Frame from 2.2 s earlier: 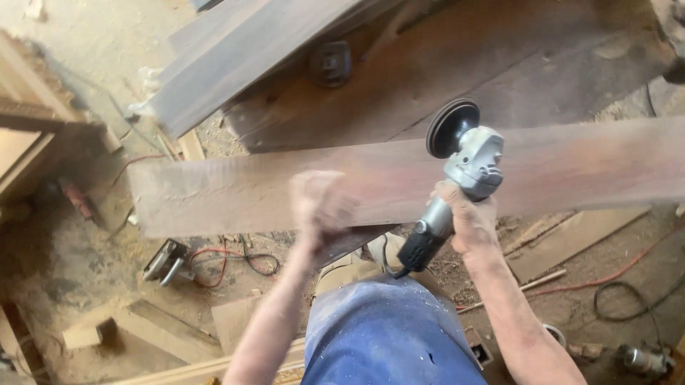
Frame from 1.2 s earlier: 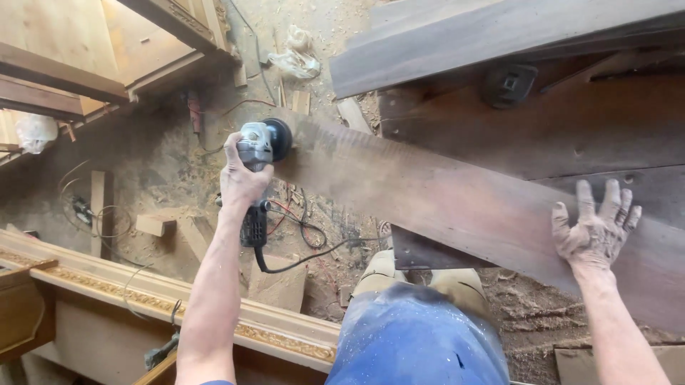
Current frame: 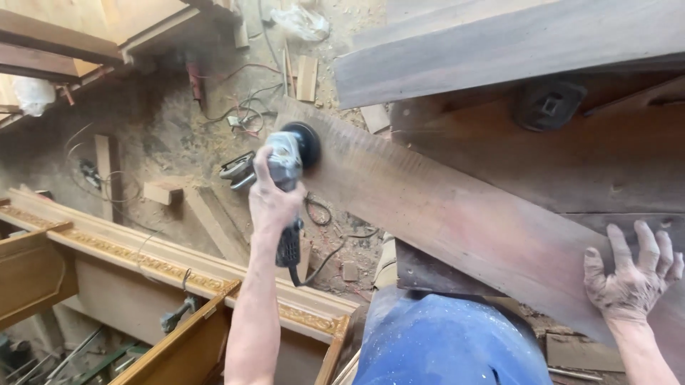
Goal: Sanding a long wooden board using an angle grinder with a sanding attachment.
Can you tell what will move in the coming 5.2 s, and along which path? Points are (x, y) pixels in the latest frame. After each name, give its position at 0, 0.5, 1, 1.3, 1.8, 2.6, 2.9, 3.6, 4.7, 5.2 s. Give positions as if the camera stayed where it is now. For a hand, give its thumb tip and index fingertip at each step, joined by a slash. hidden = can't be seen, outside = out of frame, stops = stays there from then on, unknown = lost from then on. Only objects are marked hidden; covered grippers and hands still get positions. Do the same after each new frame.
silver and black angle grinder: (286, 182) (417, 240) (375, 199) (359, 193) (487, 264) (441, 244) (485, 250) (467, 219) (402, 186) (511, 271)
long reddish-brown wooden board: (503, 237) (558, 228) (541, 227) (541, 230) (553, 240) (556, 242) (553, 241) (558, 253) (545, 242) (541, 245)
left hand: (300, 185)/(273, 150) (427, 254)/(413, 212) (384, 207)/(360, 169) (372, 200)/(347, 162) (482, 288)/(479, 242) (454, 261)/(440, 222) (494, 272)/(482, 232) (475, 235)/(460, 194) (406, 192)/(390, 149) (508, 299)/(506, 253)
right hand: (592, 249)/(614, 229) (629, 264)/(662, 234) (559, 231)/(596, 194) (558, 229)/(592, 192) (618, 229)/(619, 210) (629, 231)/(629, 216) (646, 231)/(650, 215) (659, 235)/(662, 212) (625, 235)/(630, 213) (638, 237)/(640, 217)

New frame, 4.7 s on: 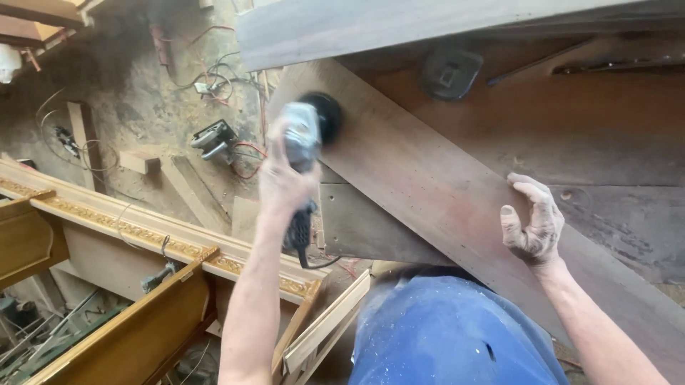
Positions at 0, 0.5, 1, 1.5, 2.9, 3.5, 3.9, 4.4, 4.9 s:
silver and black angle grinder: (302, 158) (410, 241) (377, 248) (376, 205) (426, 219) (297, 156) (263, 139) (364, 196) (333, 186)
long reddish-brown wooden board: (476, 214) (481, 224) (471, 238) (490, 253) (498, 257) (481, 244) (476, 242) stops
left hand: (310, 165)/(285, 122) (408, 267)/(404, 223) (380, 265)/(365, 227) (381, 224)/(367, 183) (425, 236)/(416, 193) (309, 162)/(275, 121) (276, 147)/(245, 103) (372, 211)/(355, 168) (340, 196)/(313, 155)
right hand: (508, 207)/(515, 186) (517, 209)/(525, 190) (488, 220)/(495, 201) (527, 210)/(528, 212) (530, 232)/(533, 212) (515, 224)/(520, 212) stops

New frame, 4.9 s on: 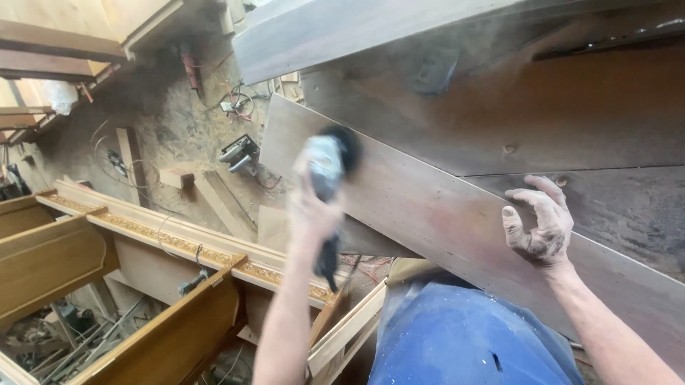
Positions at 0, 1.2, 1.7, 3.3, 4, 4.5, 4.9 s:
silver and black angle grinder: (326, 182) (419, 205) (433, 220) (281, 168) (320, 197) (340, 226) (344, 235)
long reddish-brown wooden board: (471, 233) (482, 236) (501, 249) hidden (471, 203) stops
left hand: (335, 191)/(306, 153) (419, 228)/(412, 186) (436, 243)/(427, 198) (293, 171)/(267, 138) (332, 207)/(307, 172) (349, 235)/(329, 217) (352, 247)/(325, 213)
right hand: (508, 208)/(513, 199) (528, 207)/(538, 193) (567, 208)/(573, 181) unknown

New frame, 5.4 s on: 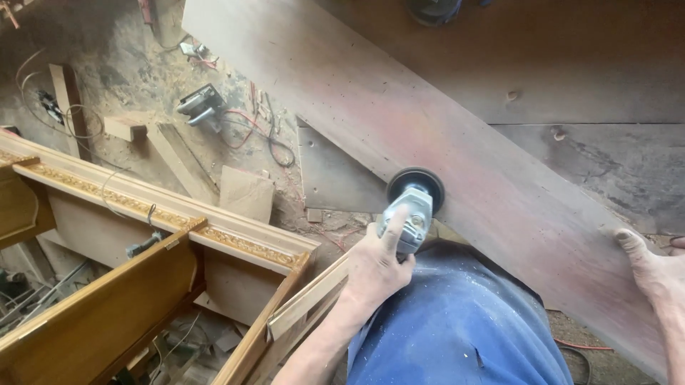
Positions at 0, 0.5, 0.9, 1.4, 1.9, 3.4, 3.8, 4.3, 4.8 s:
silver and black angle grinder: (405, 227) (302, 127) (381, 153) (349, 110) (279, 77) (225, 258) (198, 265) (159, 311) (319, 211)
long reddish-brown wooden board: (455, 163) (461, 162) (456, 168) (462, 170) (456, 174) (462, 178) (421, 160) (437, 151) (472, 152)
left hand: (405, 251)/(398, 205) (313, 137)/(286, 87) (390, 172)/(377, 123) (355, 119)/(338, 57) (292, 86)/(261, 31) (228, 246)/(182, 237) (205, 256)/(150, 245) (174, 301)/(109, 304) (330, 225)/(304, 182)
right hand: (623, 230)/(671, 244) (617, 223)/(671, 239) (615, 225)/(668, 241) (613, 227)/(671, 242) (616, 228)/(674, 244) (591, 259)/(617, 233) (479, 168)/(498, 148) (608, 278)/(618, 263) (627, 288)/(629, 241)

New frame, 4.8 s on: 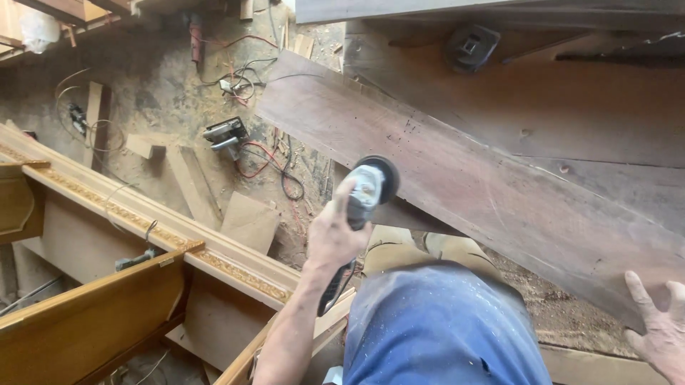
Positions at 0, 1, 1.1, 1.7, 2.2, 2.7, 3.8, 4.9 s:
silver and black angle grinder: (358, 209) (282, 92) (294, 97) (287, 73) (359, 114) (308, 75) (279, 63) (284, 137)
long reddish-brown wooden board: (482, 192) (451, 173) (446, 171) (450, 169) (458, 168) (457, 170) (451, 171) (440, 169)
left hand: (365, 225)/(351, 180) (290, 102)/(272, 55) (302, 108)/(285, 58) (296, 87)/(277, 35) (369, 135)/(349, 81) (329, 84)/(301, 43) (293, 64)/(265, 31) (297, 145)/(268, 112)
right hand: (630, 330)/(628, 278) (476, 154)/(482, 146) stops

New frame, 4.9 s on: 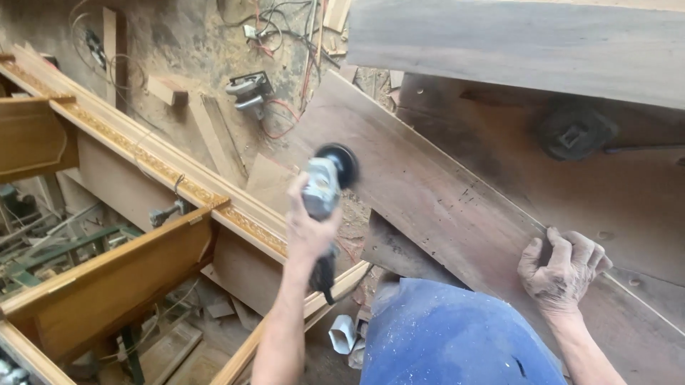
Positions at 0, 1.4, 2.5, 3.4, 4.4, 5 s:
silver and black angle grinder: (322, 205) (392, 276) (397, 266) (468, 307) (347, 172) (509, 278)
long reddish-brown wooden board: (492, 241) (509, 261) (476, 224) (499, 244) (482, 233) (501, 245)
left hand: (336, 210)/(307, 178) (408, 285)/(380, 253) (318, 82)/(323, 68) (317, 81)/(322, 50) (311, 79)/(325, 101) (311, 86)/(311, 109)
right hand: (538, 239)/(550, 232) (524, 221)/(524, 224) (366, 270)/(395, 268) (432, 294)/(456, 308) (316, 169)/(354, 187) (477, 259)/(496, 270)

